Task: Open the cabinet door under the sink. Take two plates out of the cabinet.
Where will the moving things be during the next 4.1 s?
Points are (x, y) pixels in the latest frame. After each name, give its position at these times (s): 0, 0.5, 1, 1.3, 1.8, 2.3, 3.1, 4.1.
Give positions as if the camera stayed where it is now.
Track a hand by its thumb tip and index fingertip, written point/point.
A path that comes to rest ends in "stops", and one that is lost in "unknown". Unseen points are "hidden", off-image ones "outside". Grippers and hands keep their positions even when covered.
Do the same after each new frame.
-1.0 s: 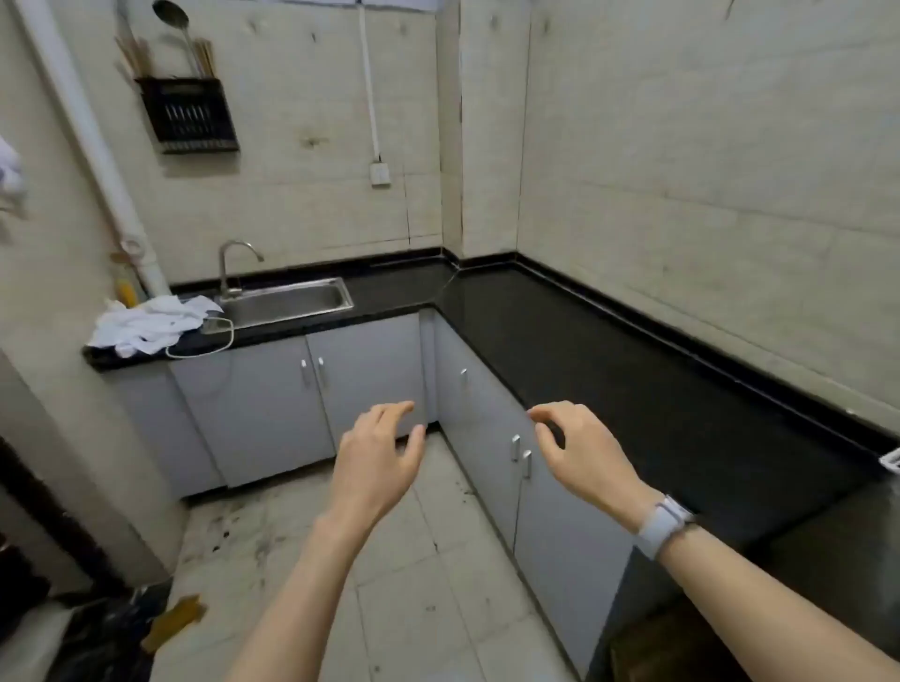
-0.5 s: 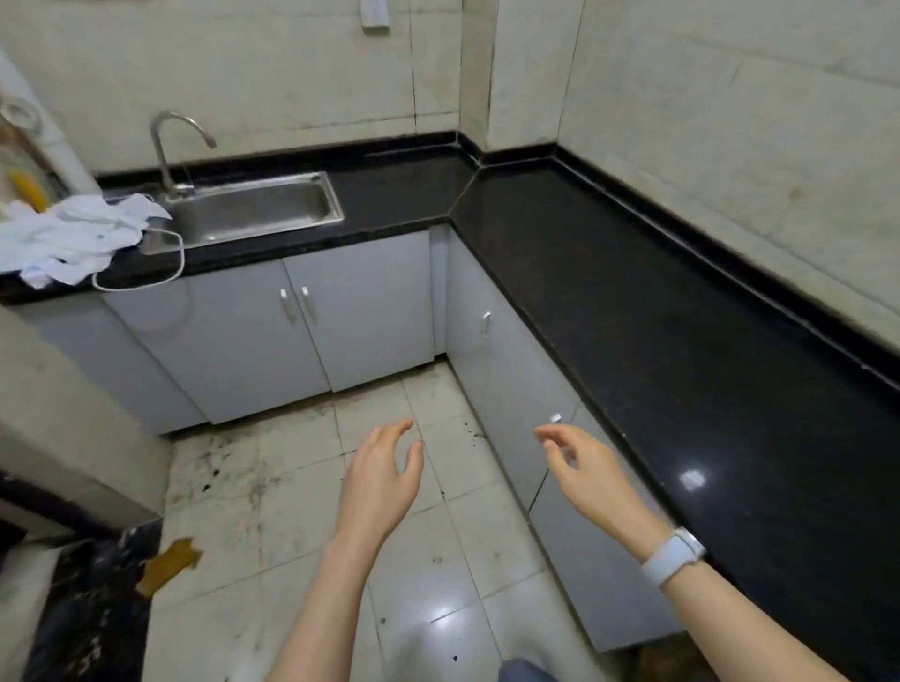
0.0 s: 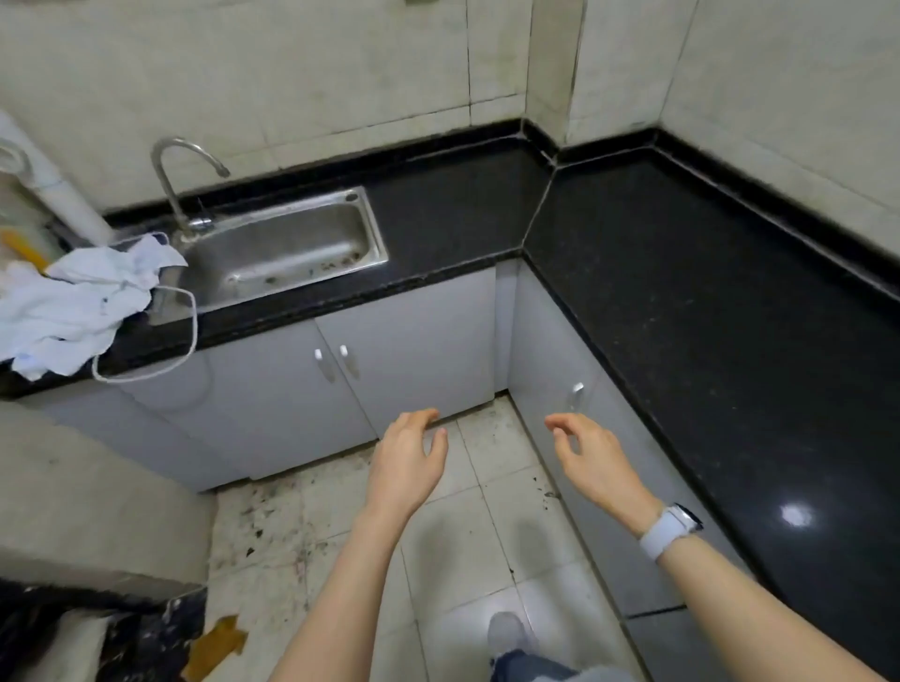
gray cabinet door: (546, 373) (546, 373) (546, 373) (546, 373) (543, 351) (496, 330) (458, 305) (458, 305)
clean red-rimmed plate: hidden hidden hidden hidden hidden (560, 332) (560, 332) (590, 362)
left hand: (441, 428)/(434, 410) (484, 314)/(487, 312) (539, 354)/(548, 351) (568, 388)/(572, 383) (555, 396)/(554, 398) (462, 341)/(472, 329) (472, 355)/(486, 340) (536, 379)/(555, 368)
right hand: (555, 430)/(544, 420) (552, 358)/(551, 356) (568, 412)/(585, 420) (605, 416)/(632, 462) (586, 423)/(608, 443) (464, 393)/(474, 377) (494, 405)/(493, 396) (581, 382)/(589, 383)

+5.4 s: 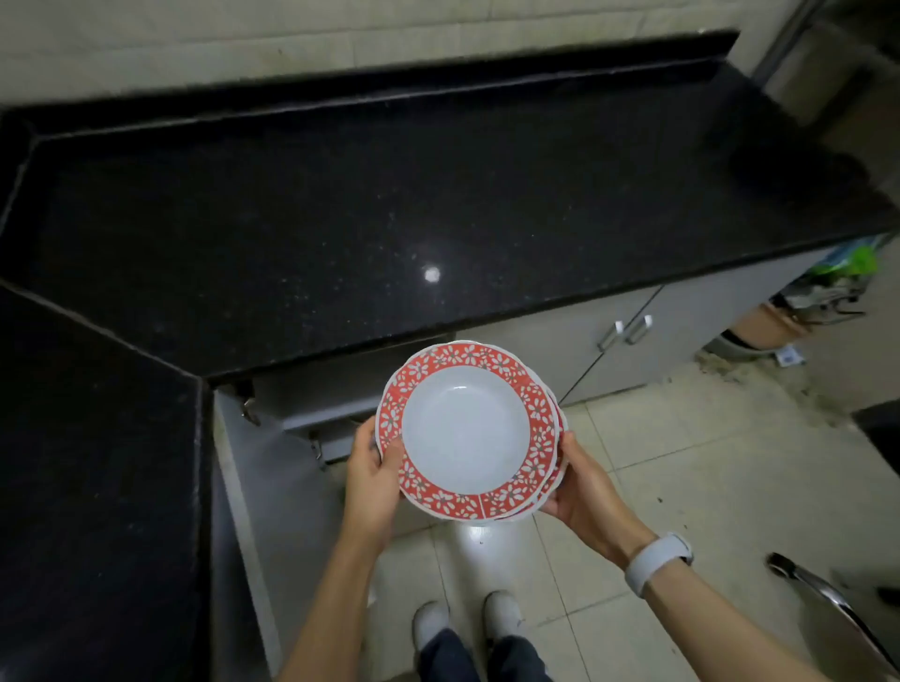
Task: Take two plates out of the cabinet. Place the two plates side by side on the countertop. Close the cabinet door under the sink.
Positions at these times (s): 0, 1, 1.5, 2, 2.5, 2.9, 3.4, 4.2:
clean red-rimmed plate: (465, 429) (697, 134) (700, 88) (682, 65) (680, 57) (666, 63) (664, 67) hidden
stained red-rimmed plate: (480, 437) (848, 186) (835, 99) (794, 43) (753, 51) (746, 56) (746, 57) hidden
left hand: (404, 434)/(395, 411) (638, 142)/(606, 135) (652, 96)/(626, 95) (631, 84)/(610, 90) (649, 89)/(624, 94) (636, 94)/(612, 99) (657, 111)/(636, 118) (693, 556)/(655, 570)
right hand: (556, 431)/(525, 434) (882, 210)/(880, 204) (864, 116)/(860, 120) (809, 67)/(805, 64) (760, 79)/(757, 69) (755, 84)/(749, 81) (749, 111)/(732, 121) (670, 406)/(658, 422)

